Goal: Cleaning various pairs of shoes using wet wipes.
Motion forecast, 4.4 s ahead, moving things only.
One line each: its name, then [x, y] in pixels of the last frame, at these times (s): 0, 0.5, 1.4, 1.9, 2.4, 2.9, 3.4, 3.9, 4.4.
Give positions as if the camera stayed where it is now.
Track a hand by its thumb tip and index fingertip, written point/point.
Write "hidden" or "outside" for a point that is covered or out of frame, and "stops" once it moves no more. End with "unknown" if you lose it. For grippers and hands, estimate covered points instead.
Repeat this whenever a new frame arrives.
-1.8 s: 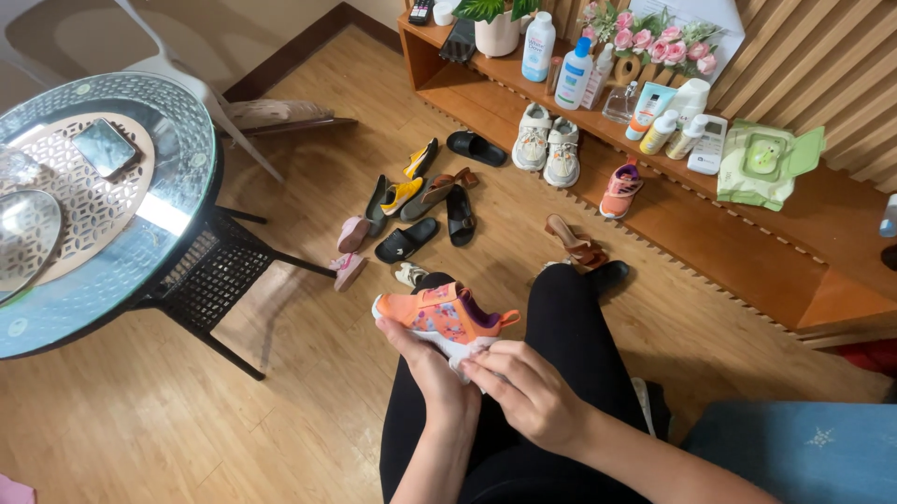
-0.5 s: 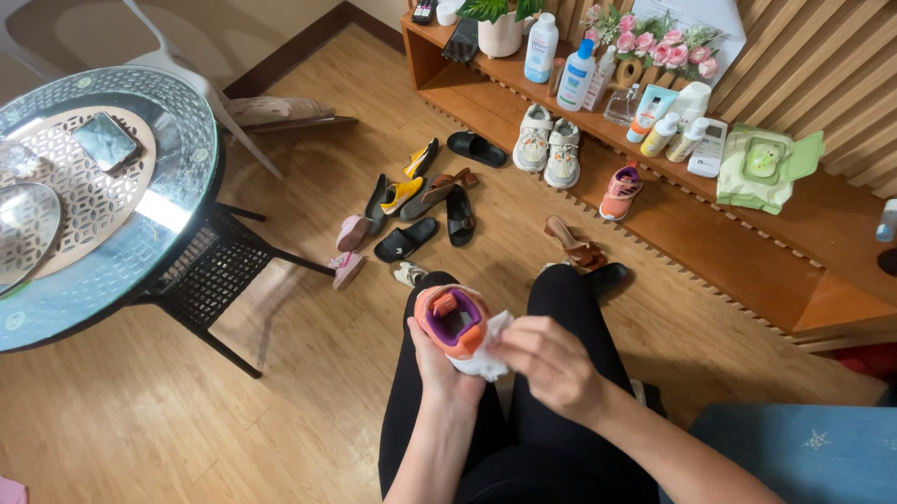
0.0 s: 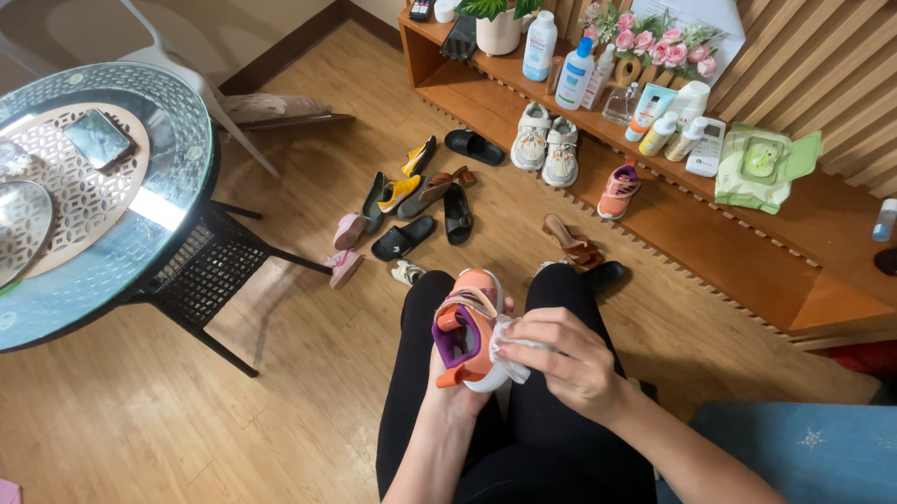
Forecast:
orange child's sneaker: [469, 329] [483, 345] [517, 370] [529, 378] [500, 326] [488, 343] [472, 316] [462, 319] [459, 324]
white wet wipe: [509, 350] [523, 343] [544, 300] [538, 306] [528, 316] [518, 327] [517, 326] [500, 330] [506, 357]
left hand: [465, 294]/[490, 288] [480, 290]/[517, 295] [491, 302]/[541, 319] [507, 319]/[548, 306] [471, 299]/[496, 266] [438, 293]/[493, 270] [433, 294]/[483, 282] [420, 304]/[467, 294] [434, 303]/[470, 277]
right hand: [536, 349]/[501, 346] [544, 346]/[517, 341] [559, 304]/[538, 301] [560, 302]/[535, 305] [480, 400]/[476, 403] [535, 325]/[516, 331] [539, 329]/[523, 324] [528, 344]/[499, 337] [540, 364]/[510, 349]

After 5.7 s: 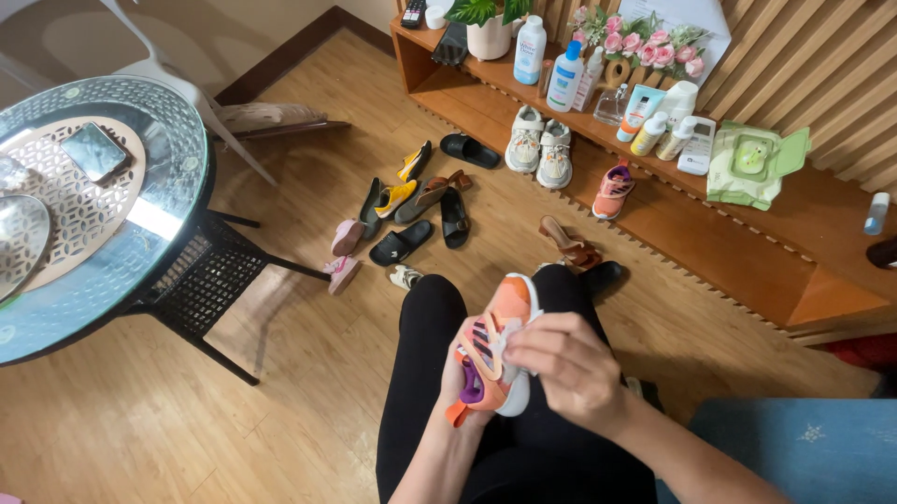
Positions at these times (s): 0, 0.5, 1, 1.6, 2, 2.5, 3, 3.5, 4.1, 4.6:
orange child's sneaker: [495, 347] [517, 365] [520, 350] [536, 359] [547, 369] [534, 374] [531, 355] [523, 325] [512, 327] [496, 360]
white wet wipe: [514, 343] [540, 311] [540, 302] [542, 302] [546, 302] [522, 332] [552, 305] [543, 314] [531, 324] [568, 322]
left hand: [489, 319]/[501, 326] [506, 334]/[526, 294] [508, 330]/[514, 294] [527, 336]/[527, 296] [544, 357]/[531, 302] [547, 354]/[528, 301] [529, 378]/[525, 310] [528, 368]/[517, 298] [531, 365]/[496, 284] [481, 338]/[498, 332]
right hand: [525, 357]/[504, 351] [563, 303]/[541, 304] [564, 298]/[544, 302] [562, 308]/[546, 304] [563, 303]/[546, 303] [551, 331]/[523, 326] [566, 297]/[544, 289] [526, 345]/[512, 350] [552, 317]/[532, 315] [548, 329]/[528, 287]

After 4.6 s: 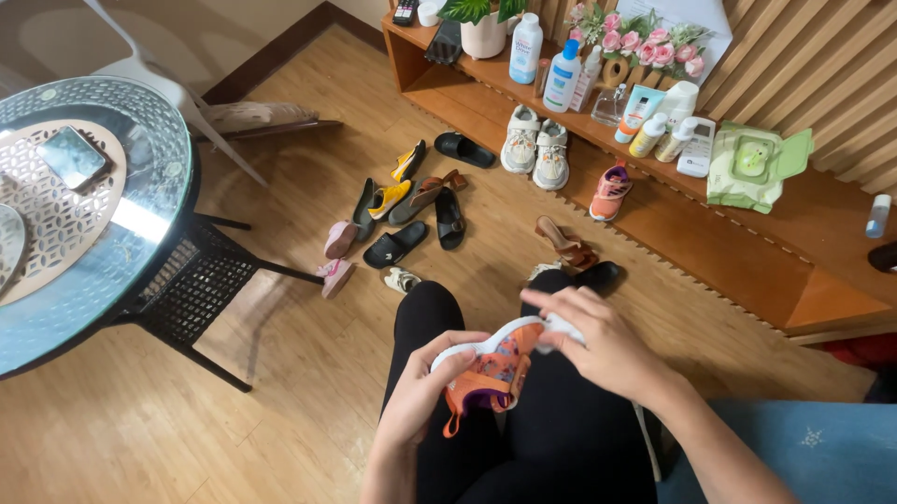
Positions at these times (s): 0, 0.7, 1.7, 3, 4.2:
orange child's sneaker: [491, 367] [542, 189] [592, 152] [578, 141] [578, 141]
white wet wipe: [562, 330] [547, 308] [587, 226] [558, 293] [571, 253]
left hand: [474, 351]/[491, 343] [521, 274]/[505, 248] [584, 211]/[565, 207] [513, 284]/[510, 290] [520, 256]/[515, 270]
right hand: [542, 338]/[521, 295] [535, 290]/[534, 288] [587, 208]/[588, 216] [550, 290]/[558, 285] [566, 244]/[571, 246]

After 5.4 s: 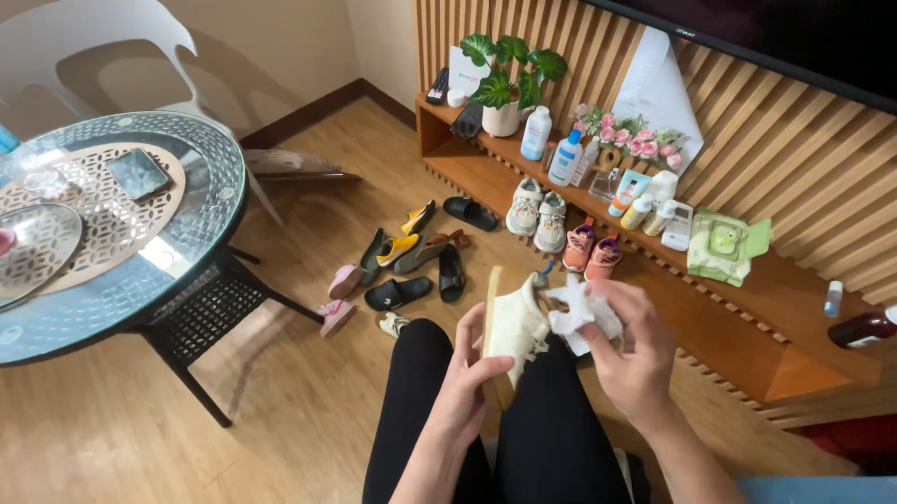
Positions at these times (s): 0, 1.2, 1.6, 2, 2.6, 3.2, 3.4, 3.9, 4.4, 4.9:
white wet wipe: [584, 314] [507, 359] [533, 330] [547, 320] [524, 351] [530, 346] [520, 366] [527, 329] [539, 326] [484, 379]
cream sneaker with blue logo and tan sole: [513, 329] [538, 322] [533, 361] [545, 371] [540, 370] [545, 379] [551, 368] [528, 370] [520, 351] [498, 332]
left hand: [510, 361]/[489, 305] [524, 390]/[515, 319] [537, 402]/[518, 330] [541, 411]/[532, 335] [548, 406]/[534, 336] [543, 403]/[546, 347] [537, 402]/[531, 387] [527, 395]/[521, 337] [511, 384]/[501, 330] [450, 343]/[470, 317]
right hand: [579, 320]/[600, 287] [522, 361]/[505, 353] [549, 335]/[535, 324] [579, 328]/[552, 319] [561, 350]/[529, 346] [561, 345]/[528, 341] [535, 367]/[517, 359] [550, 343]/[523, 328] [554, 327]/[540, 322] [493, 390]/[484, 373]

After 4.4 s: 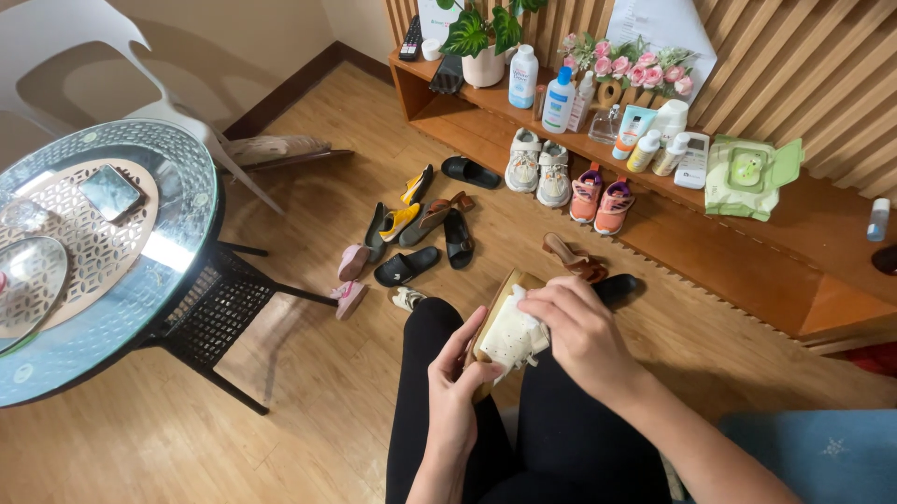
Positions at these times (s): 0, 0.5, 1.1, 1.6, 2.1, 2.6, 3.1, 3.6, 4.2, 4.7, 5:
white wet wipe: [521, 307] [466, 373] [463, 390] [482, 374] [475, 369] [483, 347] [484, 358] [480, 368] [502, 349] [524, 336] [505, 352]
cream sneaker with blue logo and tan sole: [507, 333] [482, 315] [482, 300] [489, 303] [495, 304] [440, 302] [469, 304] [474, 310] [490, 326] [499, 332] [501, 331]
left hand: [499, 371]/[486, 311] [430, 334]/[454, 299] [444, 329]/[477, 301] [447, 325]/[460, 286] [462, 347]/[476, 313] [392, 334]/[428, 289] [456, 331]/[466, 298] [463, 339]/[456, 298] [458, 334]/[501, 339] [467, 335]/[496, 334] [469, 332]/[495, 339]
right hand: [539, 305]/[522, 303] [476, 384]/[465, 367] [484, 395]/[464, 393] [493, 374]/[474, 363] [484, 380]/[468, 357] [489, 357]/[483, 346] [514, 384]/[492, 371] [521, 382]/[482, 367] [516, 361]/[496, 352] [528, 340]/[520, 337] [535, 354]/[502, 354]

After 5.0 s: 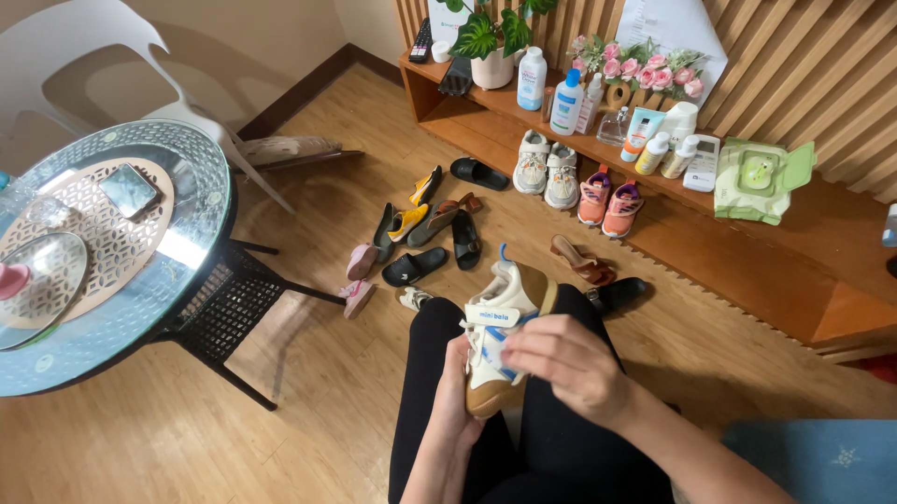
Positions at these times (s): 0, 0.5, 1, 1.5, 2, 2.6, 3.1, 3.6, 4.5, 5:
white wet wipe: [503, 353] [536, 291] [539, 315] [520, 322] [493, 349] [481, 366] [485, 368] [499, 357] [485, 347] [485, 335]
cream sneaker with blue logo and tan sole: [502, 333] [518, 342] [502, 335] [488, 328] [501, 326] [467, 319] [480, 321] [468, 320] [491, 307] [504, 307]
left hand: [470, 333]/[495, 341] [494, 344]/[516, 331] [481, 334]/[502, 334] [470, 338]/[488, 326] [486, 345]/[492, 310] [448, 347]/[460, 309] [430, 337]/[464, 302] [445, 346]/[450, 296] [459, 352]/[455, 300] [479, 345]/[478, 303]
right hand: [533, 356]/[501, 355] [559, 297]/[540, 290] [542, 324]/[536, 319] [520, 336]/[515, 321] [510, 360]/[497, 342] [498, 383]/[483, 362] [508, 375]/[487, 360] [515, 360]/[498, 349] [490, 379]/[481, 356] [498, 353]/[484, 329]

